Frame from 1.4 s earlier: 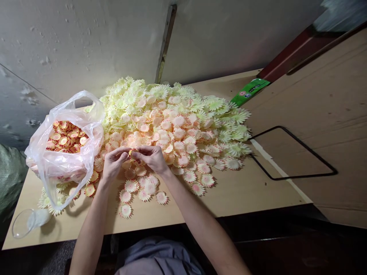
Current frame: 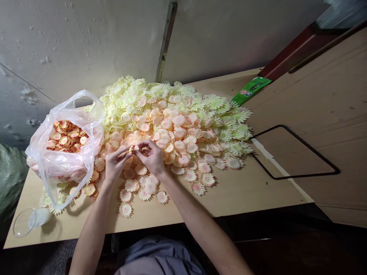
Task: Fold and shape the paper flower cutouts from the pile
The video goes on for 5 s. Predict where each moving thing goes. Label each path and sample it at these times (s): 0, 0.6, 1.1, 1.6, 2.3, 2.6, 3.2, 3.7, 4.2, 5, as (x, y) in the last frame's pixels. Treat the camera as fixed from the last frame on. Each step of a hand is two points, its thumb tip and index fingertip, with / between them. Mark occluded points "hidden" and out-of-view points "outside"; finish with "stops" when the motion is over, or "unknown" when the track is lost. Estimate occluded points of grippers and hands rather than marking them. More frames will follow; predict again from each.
left hand: (132, 156)/(130, 147) (132, 157)/(129, 148) (133, 157)/(129, 148) (129, 155)/(126, 150) (130, 154)/(130, 153) (129, 152)/(129, 153) (121, 148)/(120, 150) (135, 158)/(131, 150) (134, 158)/(131, 151) (131, 153)/(126, 154)
right hand: (133, 152)/(136, 146) (134, 153)/(133, 154) (134, 154)/(133, 155) (133, 155)/(133, 154) (133, 154)/(133, 153) (135, 150)/(135, 153) (137, 149)/(137, 151) (135, 152)/(135, 156) (138, 151)/(138, 155) (134, 154)/(132, 155)

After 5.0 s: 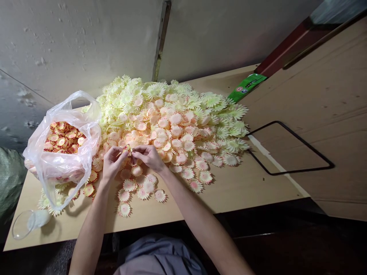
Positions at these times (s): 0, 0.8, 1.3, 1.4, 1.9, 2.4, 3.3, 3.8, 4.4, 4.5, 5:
peach layered paper flower: (130, 152) (131, 151) (130, 150) (130, 151) (127, 147) (128, 148) (129, 152) (127, 152) (127, 155) (127, 155) (120, 147)
left hand: (129, 153)/(124, 154) (130, 156)/(128, 156) (126, 153)/(128, 153) (128, 153)/(130, 152) (126, 154)/(130, 150) (128, 154)/(130, 151) (132, 157)/(130, 154) (124, 151)/(124, 154) (124, 151)/(124, 155) (125, 152)/(124, 154) (118, 149)/(118, 151)
right hand: (131, 154)/(130, 155) (132, 153)/(131, 156) (133, 153)/(131, 156) (133, 153)/(132, 155) (130, 154)/(130, 155) (133, 149)/(133, 157) (130, 154)/(132, 160) (131, 154)/(128, 157) (130, 161)/(131, 161) (130, 161)/(133, 163) (132, 155)/(138, 159)

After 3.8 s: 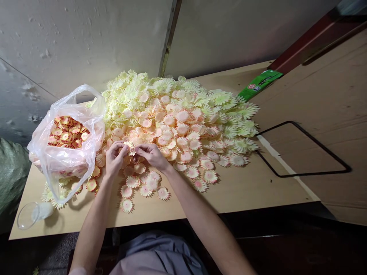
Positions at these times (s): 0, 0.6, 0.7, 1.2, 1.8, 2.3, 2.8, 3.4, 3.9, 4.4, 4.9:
peach layered paper flower: (131, 148) (131, 151) (131, 151) (124, 143) (121, 145) (123, 147) (120, 145) (120, 145) (114, 144) (121, 145) (121, 145)
left hand: (128, 147)/(127, 150) (128, 147)/(128, 151) (128, 147)/(128, 150) (122, 144)/(122, 147) (132, 151)/(120, 149) (136, 156)/(123, 149) (131, 150)/(122, 148) (133, 153)/(122, 148) (124, 147)/(113, 147) (133, 154)/(122, 147) (132, 153)/(121, 148)
right hand: (135, 150)/(131, 153) (133, 157)/(134, 157) (134, 157)/(137, 159) (137, 151)/(142, 155) (135, 151)/(134, 150) (134, 152)/(139, 157) (132, 150)/(131, 152) (131, 150)/(136, 155) (133, 153)/(134, 153) (134, 150)/(138, 153) (132, 152)/(138, 155)

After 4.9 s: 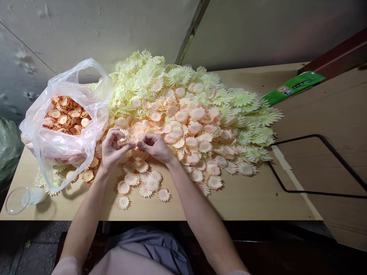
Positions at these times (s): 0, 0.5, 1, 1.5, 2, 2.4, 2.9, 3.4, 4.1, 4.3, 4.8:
peach layered paper flower: (124, 137) (124, 137) (124, 135) (132, 137) (134, 137) (134, 137) (134, 137) (132, 139) hidden hidden hidden
left hand: (135, 146)/(123, 140) (134, 142)/(122, 140) (130, 139)/(122, 138) (136, 143)/(126, 138) (137, 144)/(125, 137) (135, 142)/(125, 137) (137, 145)/(127, 137) (136, 143)/(126, 137) (133, 143)/(135, 133) (134, 145)/(138, 136) (121, 134)/(117, 133)
right hand: (136, 146)/(141, 149) (139, 150)/(146, 154) (148, 154)/(144, 157) (139, 143)/(139, 142) (139, 140)/(139, 145) (137, 146)/(137, 145) (137, 142)/(149, 149) (135, 151)/(149, 153) (148, 130)/(149, 128) (136, 140)/(139, 141) (136, 147)/(139, 151)

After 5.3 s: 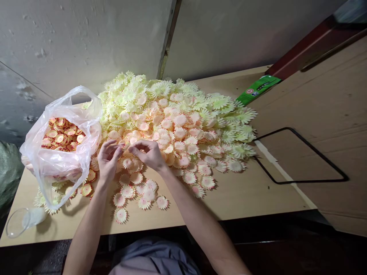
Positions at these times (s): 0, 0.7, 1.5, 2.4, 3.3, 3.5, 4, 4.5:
small orange-edged paper flower: (121, 144) (128, 147) stops
left hand: (121, 149)/(116, 142) (125, 153)/(120, 147) (125, 153)/(118, 152) (126, 154)/(119, 150) (126, 153)/(118, 154) (127, 153)/(122, 149) (125, 153)/(117, 153) (127, 152)/(121, 148)

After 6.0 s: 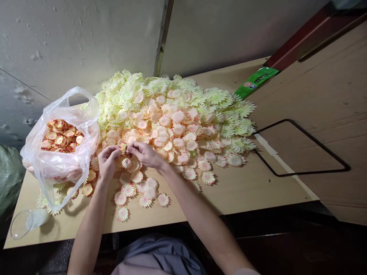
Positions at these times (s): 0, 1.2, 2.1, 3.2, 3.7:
left hand: (120, 150)/(120, 150) (116, 148)/(115, 146) (118, 148)/(117, 148) (124, 152)/(122, 149) (127, 154)/(126, 150)
right hand: (127, 149)/(127, 153) (135, 141)/(137, 147) (127, 149)/(129, 151) (124, 156)/(127, 154) (126, 151)/(128, 155)

